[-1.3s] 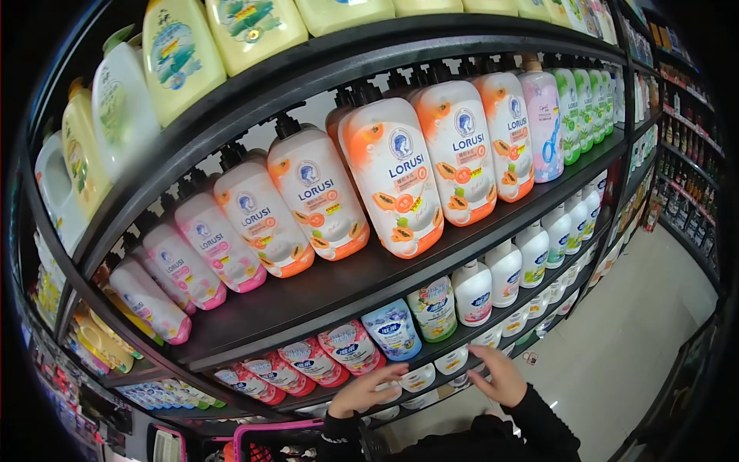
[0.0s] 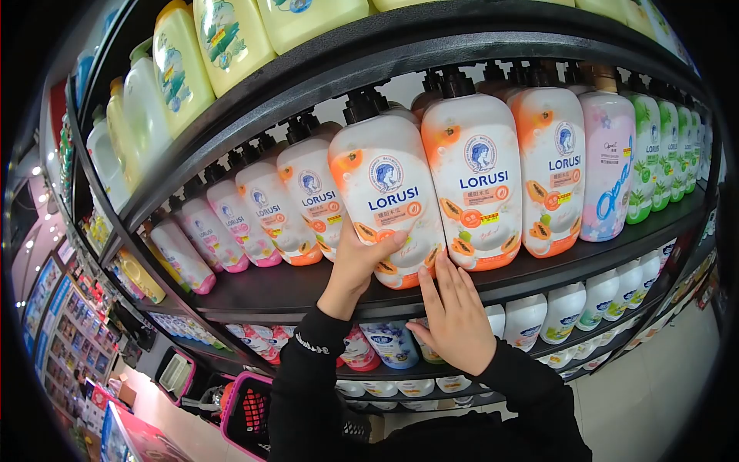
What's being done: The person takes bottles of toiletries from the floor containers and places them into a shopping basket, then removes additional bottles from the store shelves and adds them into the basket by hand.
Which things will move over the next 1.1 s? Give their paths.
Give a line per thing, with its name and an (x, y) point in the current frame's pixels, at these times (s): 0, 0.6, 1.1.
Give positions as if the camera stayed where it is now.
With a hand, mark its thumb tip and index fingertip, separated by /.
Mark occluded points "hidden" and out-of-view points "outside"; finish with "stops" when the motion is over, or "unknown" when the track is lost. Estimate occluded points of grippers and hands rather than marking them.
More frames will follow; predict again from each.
white and orange LORUSI pump bottle: (388, 194) (357, 211) (343, 250)
left hand: (403, 236)/(385, 205) (362, 245)/(362, 214) (332, 298)/(348, 258)
right hand: (417, 326)/(428, 269) (392, 277)/(414, 217) (365, 334)/(398, 258)

